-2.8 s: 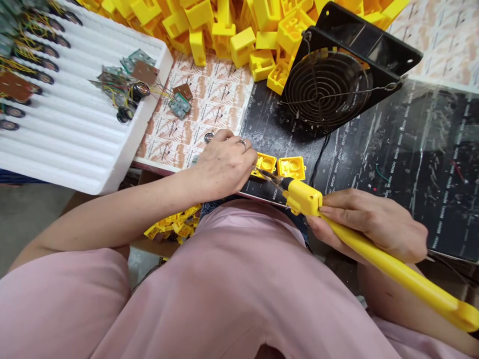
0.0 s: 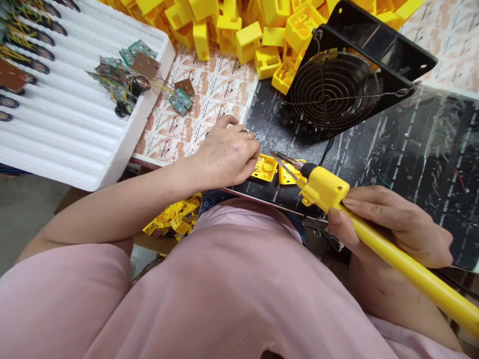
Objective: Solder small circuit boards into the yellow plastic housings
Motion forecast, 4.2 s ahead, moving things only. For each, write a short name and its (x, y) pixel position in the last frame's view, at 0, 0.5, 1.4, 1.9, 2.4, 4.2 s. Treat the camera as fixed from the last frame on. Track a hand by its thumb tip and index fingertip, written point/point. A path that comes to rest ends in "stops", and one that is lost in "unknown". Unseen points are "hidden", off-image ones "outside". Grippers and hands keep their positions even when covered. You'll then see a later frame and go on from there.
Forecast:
yellow soldering gun: (352, 217) (361, 195) (318, 172) (304, 167) (290, 159) (336, 215)
yellow plastic housing: (290, 173) (290, 173) (290, 175) (271, 176) (263, 169) (268, 166)
yellow plastic housing: hidden hidden (240, 134) (245, 162) stops
left hand: (254, 155)/(247, 161) (227, 166)/(237, 153) (236, 140)/(232, 136) (238, 171)/(246, 150) (167, 76)/(178, 68) (229, 162)/(231, 167)
right hand: (319, 207)/(339, 200) (319, 198)/(321, 185) (286, 184)/(289, 177) (272, 184)/(275, 171) (263, 176)/(261, 161) (300, 230)/(305, 192)

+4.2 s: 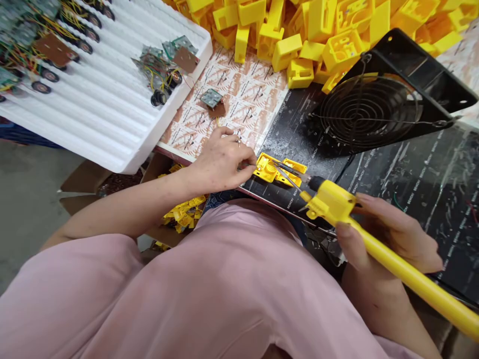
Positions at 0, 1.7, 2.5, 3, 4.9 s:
yellow soldering gun: (358, 229) (351, 226) (334, 219) (351, 219) (398, 223)
left hand: (252, 163)/(250, 168) (250, 163)/(250, 163) (258, 152)/(254, 158) (258, 151)/(250, 160) (254, 149)/(260, 152)
right hand: (317, 239)/(329, 203) (321, 212)/(363, 192) (311, 207)/(319, 215) (311, 226)/(320, 208) (384, 227)/(416, 180)

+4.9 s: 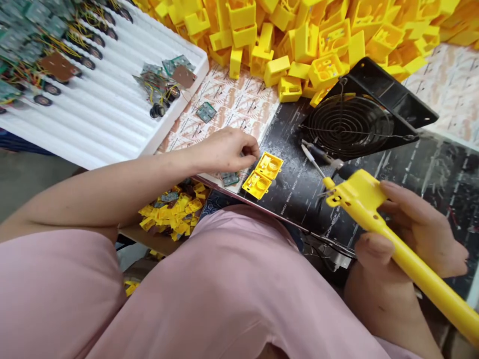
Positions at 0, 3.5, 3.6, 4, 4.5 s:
yellow soldering gun: (378, 227) hidden (400, 233) (338, 230) (324, 228)
left hand: (248, 158)/(254, 161) (257, 161)/(259, 165) (254, 163)/(255, 167) (262, 160)/(256, 168) (263, 162)/(253, 166)

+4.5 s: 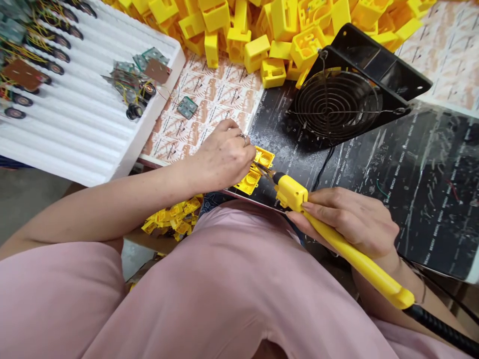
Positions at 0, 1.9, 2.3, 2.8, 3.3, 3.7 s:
yellow soldering gun: (314, 217) (360, 190) (291, 125) (257, 107) (264, 77) (303, 56)
yellow plastic housing: hidden (252, 111) (253, 137) (250, 136) (250, 136) (246, 140)
small green circuit board: (187, 107) (187, 107) (187, 107) (171, 33) hidden hidden
left hand: (250, 154)/(241, 160) (231, 113)/(237, 108) (243, 137)/(250, 122) (164, 41)/(180, 46) (237, 118)/(245, 80) (239, 120)/(239, 118)
right hand: (293, 212)/(302, 215) (320, 203)/(336, 162) (265, 141)/(263, 125) (238, 129)/(238, 117) (223, 100)/(237, 76) (238, 79)/(267, 43)

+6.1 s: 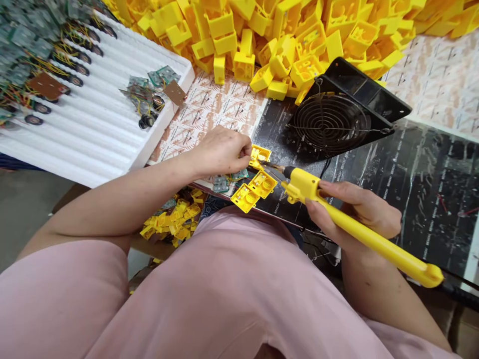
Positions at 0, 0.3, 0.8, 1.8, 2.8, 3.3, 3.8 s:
yellow soldering gun: (328, 207) (315, 202) (336, 200) (316, 201) (309, 188) (327, 190) (325, 189)
left hand: (241, 156)/(242, 158) (241, 156)/(242, 158) (242, 157)/(241, 158) (240, 154)/(240, 156) (243, 146)/(243, 147) stops
right hand: (303, 200)/(318, 186) (290, 195)/(302, 202) (309, 190)/(323, 197) (292, 193)/(303, 192) (285, 180)/(299, 187) (297, 181)/(309, 187) (296, 180)/(310, 186)

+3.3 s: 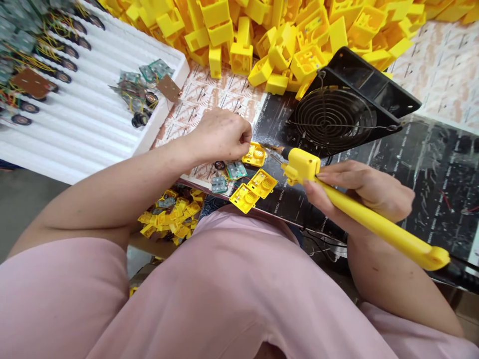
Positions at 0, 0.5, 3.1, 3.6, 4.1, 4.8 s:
yellow soldering gun: (329, 191) (328, 191) (412, 231) (431, 236) (462, 234) hidden
left hand: (242, 144)/(242, 145) (243, 144)/(243, 145) (265, 173)/(267, 160) (216, 178)/(215, 171) (283, 84)/(312, 44) (255, 165)/(265, 142)
right hand: (298, 181)/(311, 189) (297, 181)/(312, 188) (381, 208)/(430, 193) (403, 211)/(461, 201) (445, 207)/outside unknown

